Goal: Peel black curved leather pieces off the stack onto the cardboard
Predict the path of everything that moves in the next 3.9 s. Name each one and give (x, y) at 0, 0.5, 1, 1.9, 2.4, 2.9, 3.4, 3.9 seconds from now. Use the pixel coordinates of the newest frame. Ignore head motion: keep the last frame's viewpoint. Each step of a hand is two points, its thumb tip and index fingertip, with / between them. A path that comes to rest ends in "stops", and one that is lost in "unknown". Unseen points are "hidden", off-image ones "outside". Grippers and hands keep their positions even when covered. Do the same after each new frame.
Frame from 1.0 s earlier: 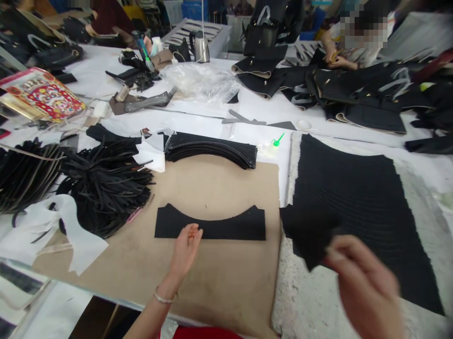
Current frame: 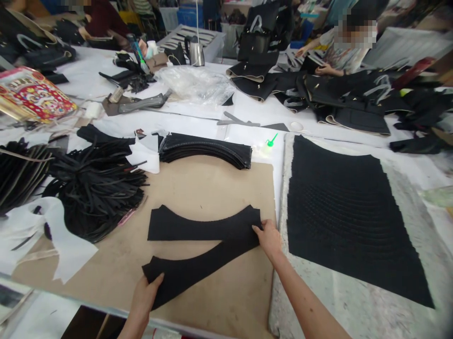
black curved leather piece: (209, 262) (210, 261) (331, 276) (360, 280) (362, 280) (362, 281) (369, 280) (365, 279)
right hand: (256, 225)/(262, 222) (264, 231)/(265, 228) (410, 276)/(396, 278) (450, 298)/(445, 307) (437, 295)/(435, 302) (433, 295)/(433, 302) (446, 295)/(443, 305) (451, 297)/(449, 297)

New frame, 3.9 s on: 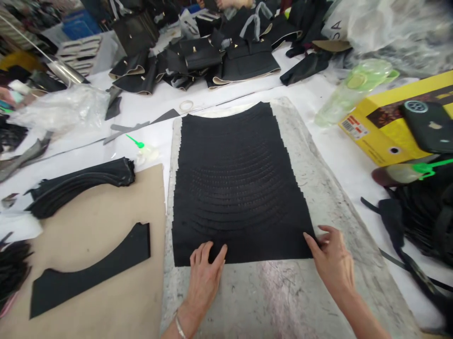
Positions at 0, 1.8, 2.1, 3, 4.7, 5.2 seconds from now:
black curved leather piece: (93, 276) (93, 276) (93, 276) (93, 276) (98, 280) (171, 268)
left hand: (216, 259)/(225, 246) (121, 253)/(123, 253) (117, 252)/(123, 252) (119, 252)/(121, 252) (55, 318)/(65, 312) (74, 281)/(68, 281)
right hand: (308, 233)/(317, 230) (205, 281)/(200, 267) (175, 267)/(170, 257) (170, 253)/(163, 242) (96, 284)/(118, 259) unknown

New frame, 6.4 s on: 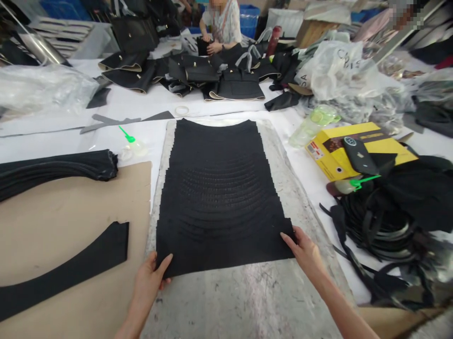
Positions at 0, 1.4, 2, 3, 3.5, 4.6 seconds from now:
left hand: (174, 254)/(166, 258) (167, 255)/(167, 251) (181, 251)/(175, 237) (178, 254)/(180, 239) (158, 244)/(157, 238) (169, 252)/(172, 237)

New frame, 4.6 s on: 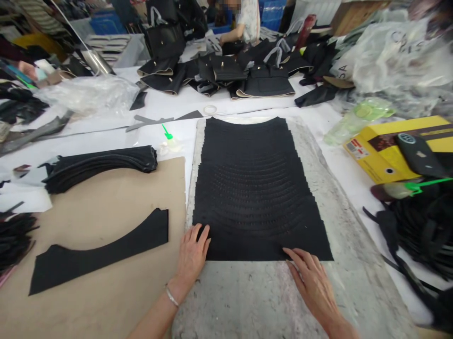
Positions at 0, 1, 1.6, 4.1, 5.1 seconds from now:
black curved leather piece: (105, 257) (105, 257) (105, 257) (190, 321) (262, 254)
left hand: (207, 239)/(209, 226) (195, 257)/(201, 244) (144, 234)/(148, 233) (124, 288)/(122, 285) (212, 248)/(200, 257)
right hand: (290, 265)/(285, 250) (242, 272)/(237, 258) (176, 251)/(170, 247) (232, 296)/(235, 287) (334, 251)/(331, 250)

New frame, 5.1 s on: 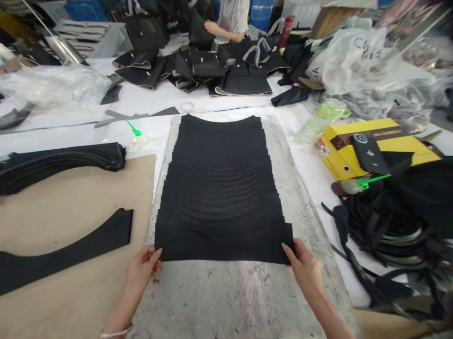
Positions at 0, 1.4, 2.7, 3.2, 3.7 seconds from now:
left hand: (165, 247)/(156, 256) (162, 254)/(152, 264) (185, 254)/(191, 240) (148, 244)/(149, 233) (101, 235)/(103, 233)
right hand: (285, 244)/(285, 243) (282, 243)/(289, 232) (280, 246)/(281, 239) unknown

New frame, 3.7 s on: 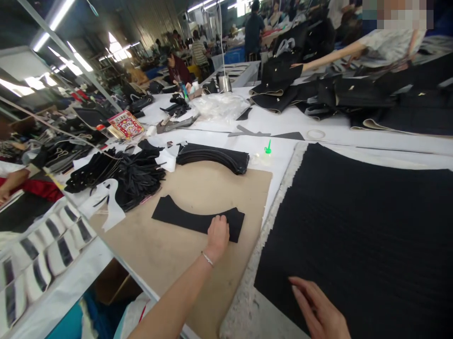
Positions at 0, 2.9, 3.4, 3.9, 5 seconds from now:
black curved leather piece: (197, 223) outside outside outside outside
left hand: (227, 225)/(227, 224) (263, 290)/(256, 274) (281, 284)/(264, 278) (288, 292)/(269, 294) (285, 299)/(270, 300)

